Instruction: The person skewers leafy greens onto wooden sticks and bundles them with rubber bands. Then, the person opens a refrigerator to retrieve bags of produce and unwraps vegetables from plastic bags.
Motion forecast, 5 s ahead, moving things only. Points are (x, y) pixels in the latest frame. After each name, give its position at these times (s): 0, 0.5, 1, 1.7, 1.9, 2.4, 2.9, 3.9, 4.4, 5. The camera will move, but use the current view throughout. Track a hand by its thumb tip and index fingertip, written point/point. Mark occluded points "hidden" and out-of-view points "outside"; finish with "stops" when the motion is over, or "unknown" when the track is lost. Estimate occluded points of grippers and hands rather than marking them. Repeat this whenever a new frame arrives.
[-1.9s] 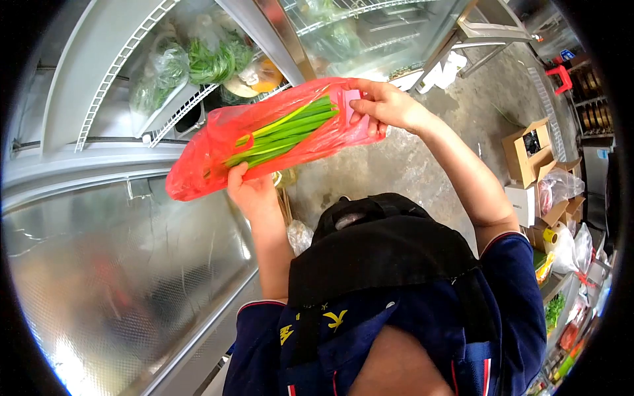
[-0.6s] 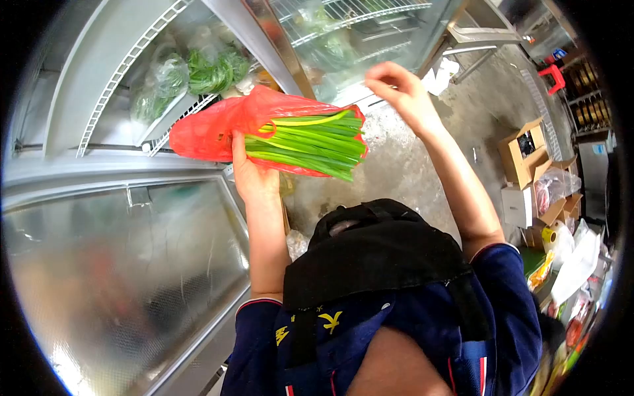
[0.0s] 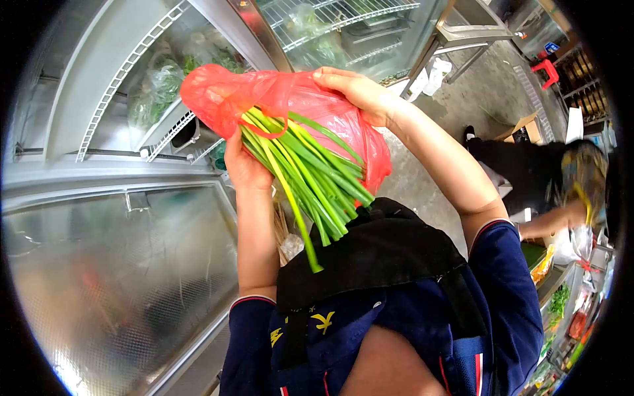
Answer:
red plastic bag: (282, 107) (243, 125) (275, 120) (291, 38) (313, 24) (324, 35) (326, 31) (324, 33) (338, 56) (349, 60)
bunch of green onions: (292, 163) (264, 166) (263, 180) (322, 112) (332, 101) (339, 106) (332, 104) (328, 104) (344, 115) (357, 127)
left hand: (233, 125)/(249, 109) (195, 136)/(214, 116) (222, 115)/(239, 101) (303, 75)/(294, 49) (315, 107)/(304, 75) (277, 98)/(290, 86) (316, 114)/(309, 83) (300, 118)/(299, 90) (320, 111)/(314, 89) (375, 145)/(370, 108)
right hand: (309, 81)/(300, 83) (358, 179)/(325, 160) (352, 97)/(341, 80) (325, 100)/(309, 81) (342, 90)/(323, 70) (376, 95)/(345, 88) (357, 95)/(330, 85) (358, 116)/(333, 79) (342, 98)/(326, 87) (339, 90)/(326, 81)

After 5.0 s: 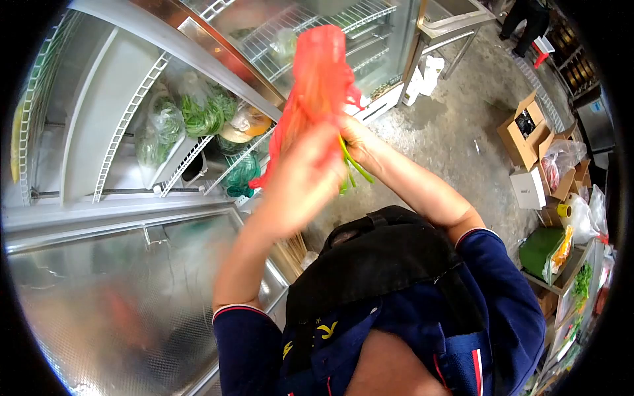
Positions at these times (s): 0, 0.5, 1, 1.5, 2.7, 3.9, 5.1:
red plastic bag: (317, 89) (343, 84) (336, 81) (342, 67) (287, 144) (303, 204) (340, 169)
bunch of green onions: (342, 148) (367, 125) (344, 110) (335, 102) hidden hidden hidden
left hand: (343, 171)/(336, 136) (311, 173)/(292, 144) (357, 189)/(355, 181) (315, 166)/(306, 161) (285, 155)/(276, 137) (285, 228)/(288, 222) (320, 185)/(327, 184)
right hand: (318, 117)/(306, 108) (358, 67)/(346, 58) (339, 59)/(332, 54) (340, 66)/(357, 57) (297, 180)/(286, 149) (263, 184)/(262, 193) (348, 132)/(334, 132)

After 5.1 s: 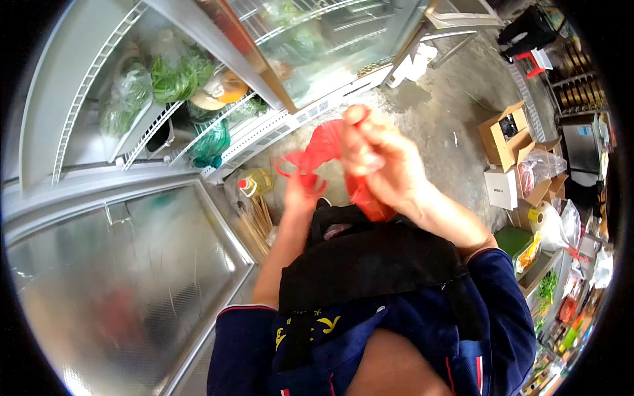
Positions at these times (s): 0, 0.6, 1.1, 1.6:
red plastic bag: (332, 153) (295, 168) (348, 112) (336, 175)
left hand: (300, 165)/(307, 164) (282, 142)/(288, 137) (274, 124)/(289, 132) (320, 159)/(327, 163)
right hand: (371, 123)/(351, 119) (326, 117)/(317, 122) (347, 121)/(332, 123) (332, 181)/(340, 174)

